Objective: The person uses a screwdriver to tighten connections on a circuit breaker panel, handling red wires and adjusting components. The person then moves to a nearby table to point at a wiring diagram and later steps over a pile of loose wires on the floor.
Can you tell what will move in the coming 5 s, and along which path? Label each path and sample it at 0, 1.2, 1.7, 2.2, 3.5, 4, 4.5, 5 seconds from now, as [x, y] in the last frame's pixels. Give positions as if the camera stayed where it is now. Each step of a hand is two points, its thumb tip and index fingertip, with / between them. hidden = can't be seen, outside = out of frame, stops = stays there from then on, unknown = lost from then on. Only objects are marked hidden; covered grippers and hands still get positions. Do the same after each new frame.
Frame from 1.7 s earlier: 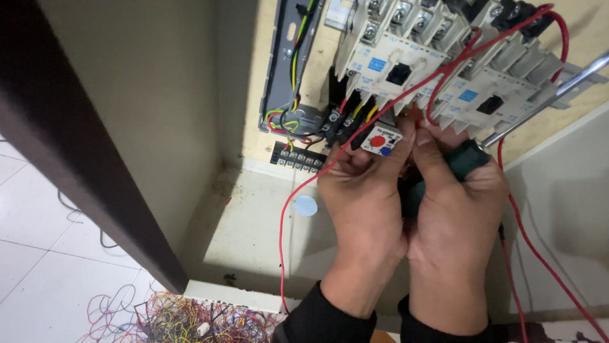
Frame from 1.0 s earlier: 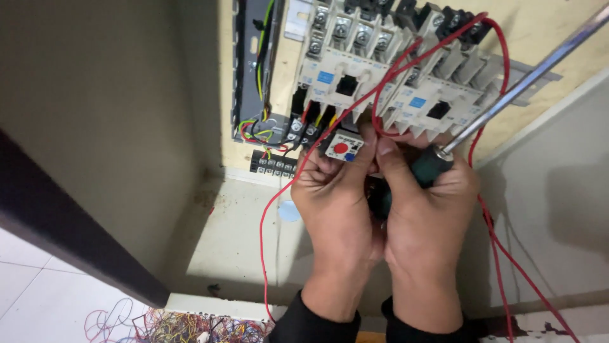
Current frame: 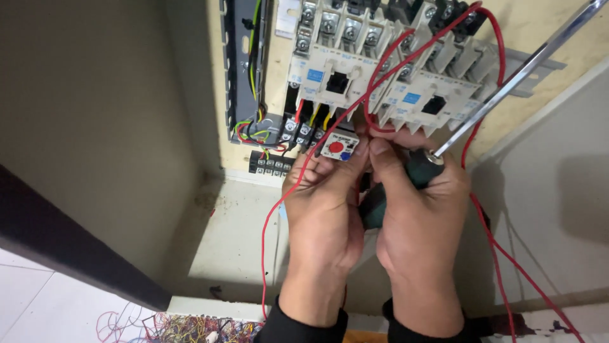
green-handled screwdriver: [436, 154] [425, 149] [419, 152] [422, 159] [440, 201] [418, 229] [395, 257] [372, 286]
red wire: [364, 179] [349, 171] [341, 173] [341, 172] [348, 162] [365, 197] [364, 217] [358, 215]
left hand: [366, 149]/[320, 185] [356, 225]/[333, 212] [319, 198]/[327, 175] [324, 166]/[318, 179] [337, 164]/[307, 189] [340, 163]/[299, 187] [349, 163]/[298, 147] [353, 161]/[313, 184]
right hand: [378, 143]/[381, 138] [362, 126]/[370, 137] [363, 130]/[374, 143] [363, 133]/[364, 138] [383, 164]/[373, 149] unknown

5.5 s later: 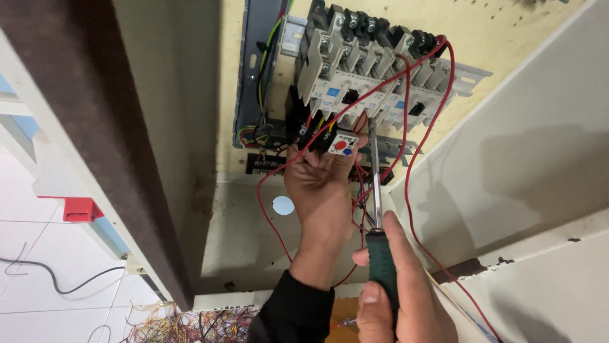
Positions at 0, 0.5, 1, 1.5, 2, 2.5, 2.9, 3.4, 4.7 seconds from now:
green-handled screwdriver: [377, 231] [389, 227] [391, 228] [408, 224] [392, 225] [412, 217] [398, 222] stops
right hand: [371, 287]/[391, 216] [402, 286]/[406, 225] [387, 288]/[406, 224] [412, 290]/[420, 234] [418, 249]/[403, 223] [434, 258]/[411, 228] [427, 256]/[383, 253] [423, 254]/[388, 257] [421, 243]/[369, 247]

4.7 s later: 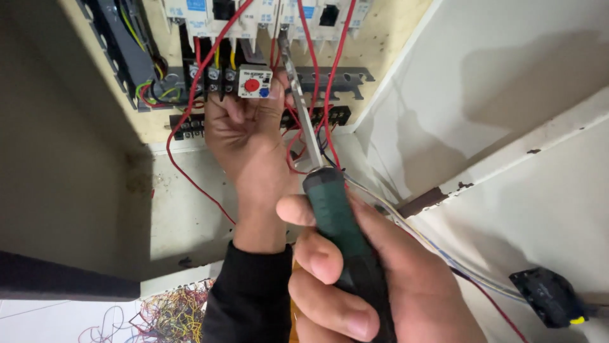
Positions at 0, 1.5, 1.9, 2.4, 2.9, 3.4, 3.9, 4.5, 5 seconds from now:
green-handled screwdriver: [321, 171] [317, 171] [318, 167] [314, 171] [320, 171] [324, 163] [327, 166] [326, 154] [332, 156]
left hand: [278, 90]/[247, 122] [277, 89]/[240, 123] [275, 90]/[242, 123] [276, 89]/[241, 125] [277, 88]/[243, 123] [280, 85]/[248, 119] [280, 78]/[253, 113] [284, 104]/[265, 125] [282, 92]/[250, 121]
right hand: [352, 191]/[282, 210] [343, 203]/[313, 222] [336, 208]/[305, 220] [346, 199]/[291, 216] [330, 203]/[316, 209] [353, 186]/[305, 211] [337, 208]/[343, 223] [353, 178]/[297, 205] [326, 214]/[341, 222]

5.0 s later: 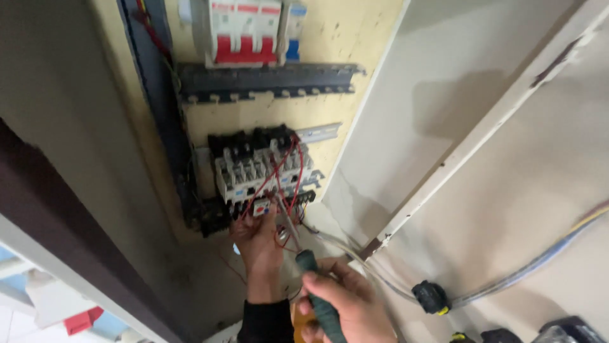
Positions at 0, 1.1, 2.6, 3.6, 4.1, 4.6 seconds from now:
green-handled screwdriver: [303, 252] [308, 246] [321, 239] [392, 339] outside outside
left hand: [270, 207]/[255, 227] [271, 208]/[257, 235] [273, 202]/[266, 227] [285, 223]/[258, 211] outside outside
right hand: [304, 278]/[311, 280] [326, 253]/[306, 270] [338, 251]/[321, 267] outside outside outside

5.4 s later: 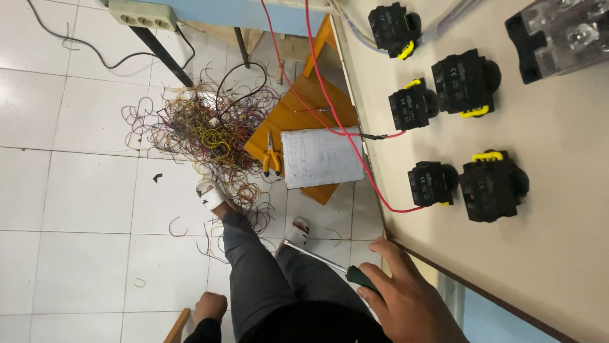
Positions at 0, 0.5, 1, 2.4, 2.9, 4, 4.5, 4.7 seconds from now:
green-handled screwdriver: [347, 272] [363, 254] [385, 234] [407, 197] [407, 196] [399, 195] stops
left hand: [215, 300]/[216, 301] [227, 250]/[229, 243] [222, 264]/[224, 261] [273, 237]/[276, 237] [256, 266]/[253, 267] [320, 195]/[318, 173] [319, 195]/[316, 173] [348, 197]/[348, 169]
right hand: [361, 289]/[364, 279] [375, 273]/[376, 256] [396, 253]/[397, 234] [417, 210]/[418, 195] [416, 210]/[417, 192] [408, 209]/[409, 193] stops

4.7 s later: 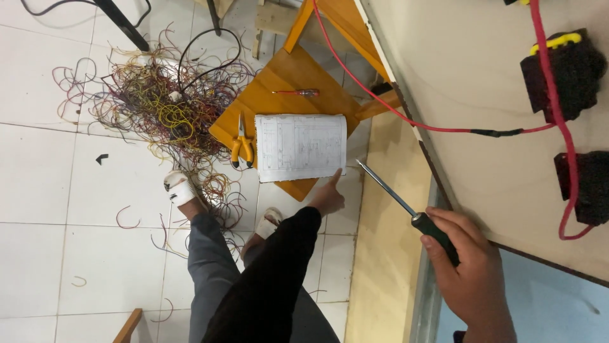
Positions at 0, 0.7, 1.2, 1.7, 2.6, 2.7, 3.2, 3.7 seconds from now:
green-handled screwdriver: [416, 217] [412, 220] [423, 225] [429, 218] [410, 240] [407, 238] [399, 246] [396, 249]
left hand: [337, 202]/[338, 168] [331, 196]/[332, 165] [309, 216]/[318, 205] [549, 274]/outside [189, 277]/[192, 282] [186, 277]/[191, 293] [181, 277]/[182, 270] outside
right hand: [428, 236]/[427, 215] [426, 240]/[424, 218] [436, 245]/[435, 224] [449, 249]/[442, 224] [424, 263]/[422, 235] [418, 264]/[415, 240] [416, 271]/[411, 244] [417, 275]/[401, 250]

